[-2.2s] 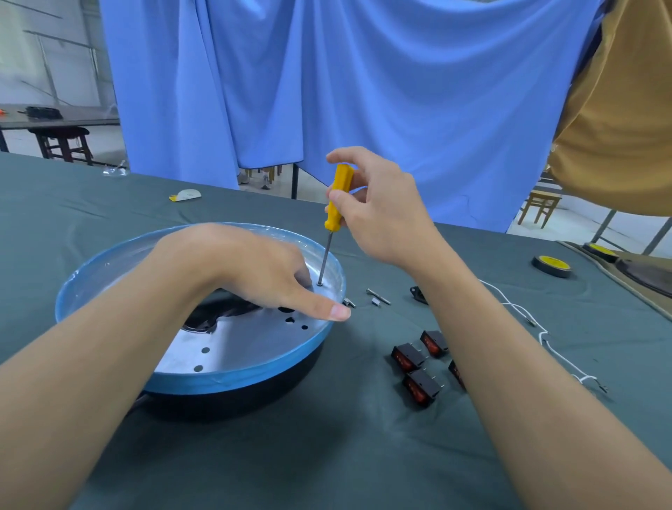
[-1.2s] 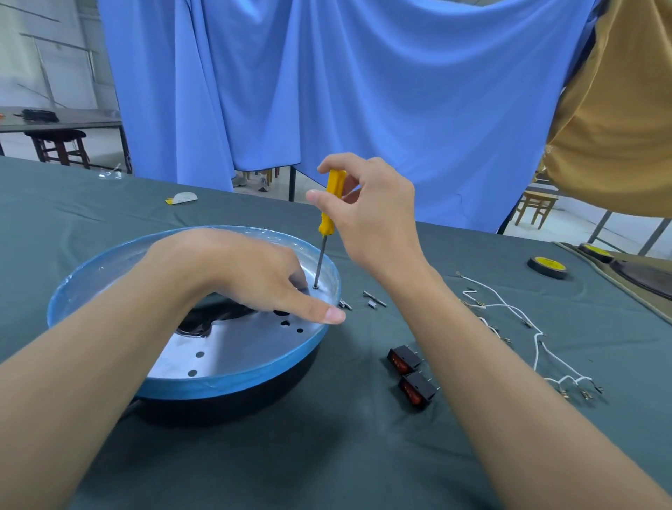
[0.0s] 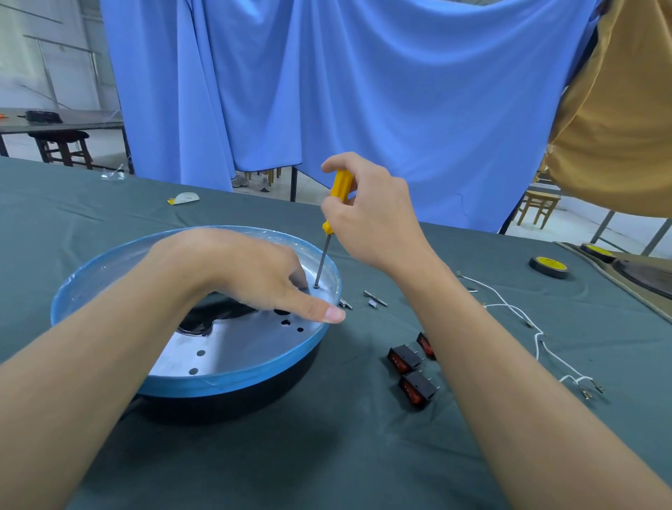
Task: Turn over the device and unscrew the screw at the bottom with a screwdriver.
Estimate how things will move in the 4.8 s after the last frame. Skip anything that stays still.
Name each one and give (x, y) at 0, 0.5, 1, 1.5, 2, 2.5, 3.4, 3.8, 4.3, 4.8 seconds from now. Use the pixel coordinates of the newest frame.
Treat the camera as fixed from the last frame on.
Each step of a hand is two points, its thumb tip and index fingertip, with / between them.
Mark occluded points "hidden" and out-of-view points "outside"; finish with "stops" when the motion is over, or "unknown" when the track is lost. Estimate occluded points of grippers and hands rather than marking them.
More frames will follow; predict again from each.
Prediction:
right hand: (329, 195)/(318, 170) (348, 198)/(338, 174) (336, 208)/(339, 166) (336, 197)/(334, 173) (334, 196)/(321, 166) (338, 197)/(317, 167) (343, 197)/(324, 166) (312, 189)/(318, 175) (320, 187)/(339, 183) (333, 193)/(339, 189)

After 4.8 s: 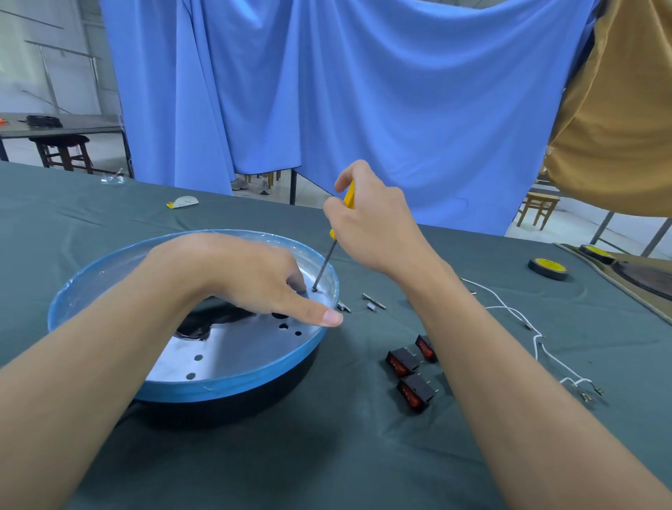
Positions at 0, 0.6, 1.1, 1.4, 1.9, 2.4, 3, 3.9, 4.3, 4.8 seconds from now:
yellow-handled screwdriver: (336, 227) (336, 225) (334, 224) (331, 223) (332, 222) (334, 225) (340, 237) (337, 229) (334, 211) (337, 212)
right hand: (331, 197)/(336, 193) (334, 210)/(334, 190) (335, 198)/(329, 177) (323, 192)/(322, 173) (313, 189)/(326, 176) (320, 189)/(327, 179) (350, 206)/(361, 193) (327, 205)/(342, 198) (326, 204)/(328, 178) (326, 203)/(317, 183)

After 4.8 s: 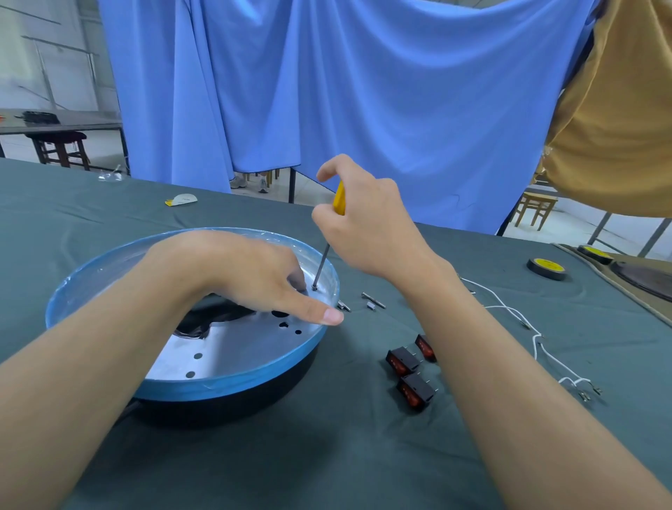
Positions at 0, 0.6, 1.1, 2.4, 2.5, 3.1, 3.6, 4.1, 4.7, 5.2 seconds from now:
yellow-handled screwdriver: (337, 210) (336, 224) (335, 221) (339, 230) (342, 230) (339, 221) (354, 212) (363, 196) (401, 238) (364, 215)
long metal screw: (314, 288) (314, 284) (314, 282) (321, 290) (320, 289) (323, 286) (319, 283) (319, 282) (328, 249) (334, 230)
left hand: (345, 311)/(308, 305) (350, 294)/(285, 304) (314, 285)/(318, 289) (312, 284)/(316, 287) (311, 283)/(315, 287) (318, 282)/(320, 287) (318, 276)/(320, 278) (318, 262)/(311, 271) (314, 223)/(317, 230) (319, 216)/(323, 224)
right hand: (326, 201)/(318, 181) (328, 190)/(347, 197) (324, 184)/(346, 192) (321, 201)/(344, 201) (331, 198)/(353, 200) (327, 209)/(345, 203) (351, 194)/(363, 190) (364, 177)/(374, 181) (363, 219)/(365, 218) (332, 244)/(335, 239)

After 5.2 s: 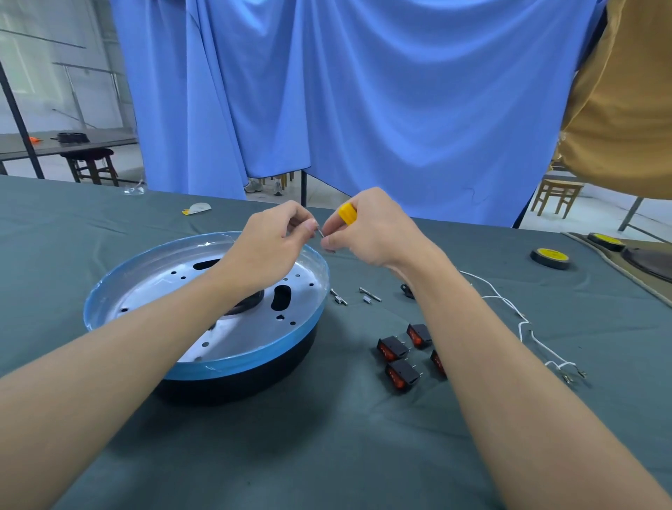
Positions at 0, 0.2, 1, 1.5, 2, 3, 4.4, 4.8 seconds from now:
yellow-handled screwdriver: (351, 217) (357, 251) (347, 250) (321, 241) (314, 239) (314, 213) (301, 245) (337, 150)
round blue-rimmed appliance base: (207, 311) (207, 311) (207, 311) (190, 299) (186, 291) (200, 304) (196, 305) (189, 298)
long metal screw: (320, 232) (344, 280) (348, 325) stops
left hand: (311, 219)/(315, 226) (309, 226)/(307, 235) (308, 222)/(296, 236) (267, 238)/(243, 261) (256, 251)/(205, 280) (267, 289)/(217, 309) (266, 290)/(216, 311) (258, 287)/(199, 300)
right hand: (323, 244)/(326, 240) (353, 286)/(351, 278) (334, 264)/(349, 275) (306, 258)/(305, 252) (299, 255)/(303, 250) (302, 181)/(310, 172) (278, 227)/(286, 212) (330, 100)/(343, 79)

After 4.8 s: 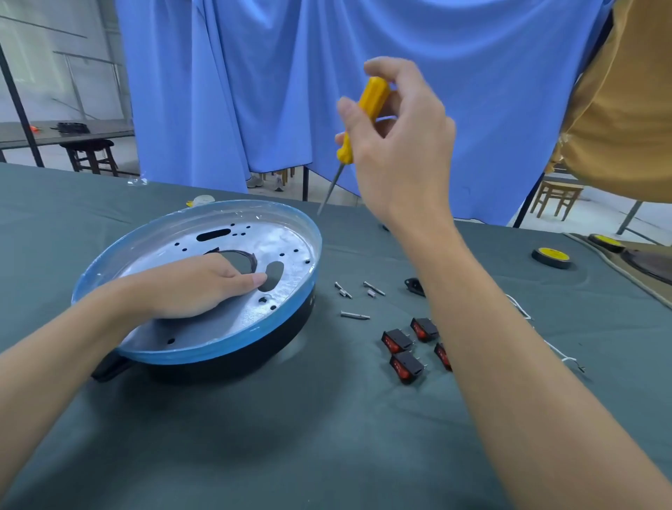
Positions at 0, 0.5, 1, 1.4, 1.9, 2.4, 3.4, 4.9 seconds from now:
yellow-handled screwdriver: (352, 142) (339, 272) (329, 280) (322, 287) (356, 287) (328, 249) (327, 251) (327, 212)
round blue-rimmed appliance base: (200, 286) (196, 284) (201, 285) (204, 286) (211, 291) (216, 289) (211, 334) (210, 329)
small metal spacer: hidden (313, 306) (326, 307) (336, 308) (348, 309) stops
left hand: (268, 277)/(210, 288) (268, 272)/(214, 290) (269, 272)/(218, 290) (271, 274)/(219, 291) (273, 280)/(224, 293) (276, 276)/(237, 292) (264, 253)/(236, 262) (322, 303)/(277, 297)
right hand: (347, 92)/(360, 72) (325, 302)/(330, 292) (315, 303)/(327, 304) (316, 303)/(321, 296) (346, 304)/(354, 306) (303, 260)/(333, 285) (327, 264)/(340, 269) (316, 175)/(318, 167)

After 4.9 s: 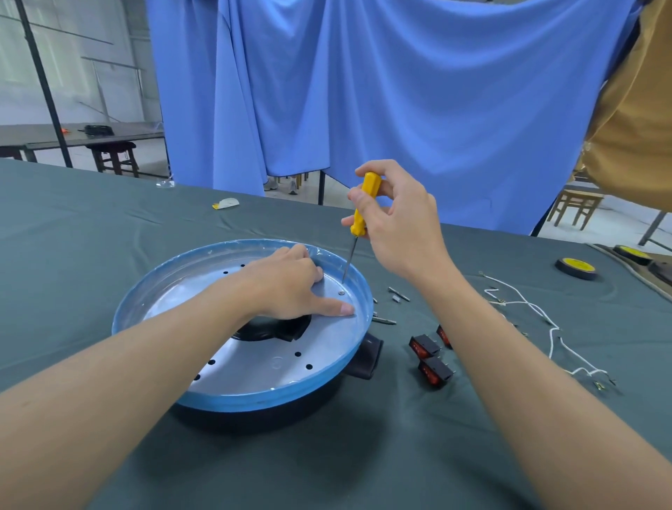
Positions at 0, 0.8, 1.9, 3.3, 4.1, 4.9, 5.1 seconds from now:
yellow-handled screwdriver: (360, 221) (349, 235) (353, 235) (355, 233) (353, 232) (346, 233) (347, 235)
right hand: (350, 186)/(353, 179) (330, 212)/(340, 196) (337, 208)/(336, 187) (358, 213)/(345, 186) (352, 213)/(345, 192) (328, 205)/(333, 181) (339, 206)/(328, 185)

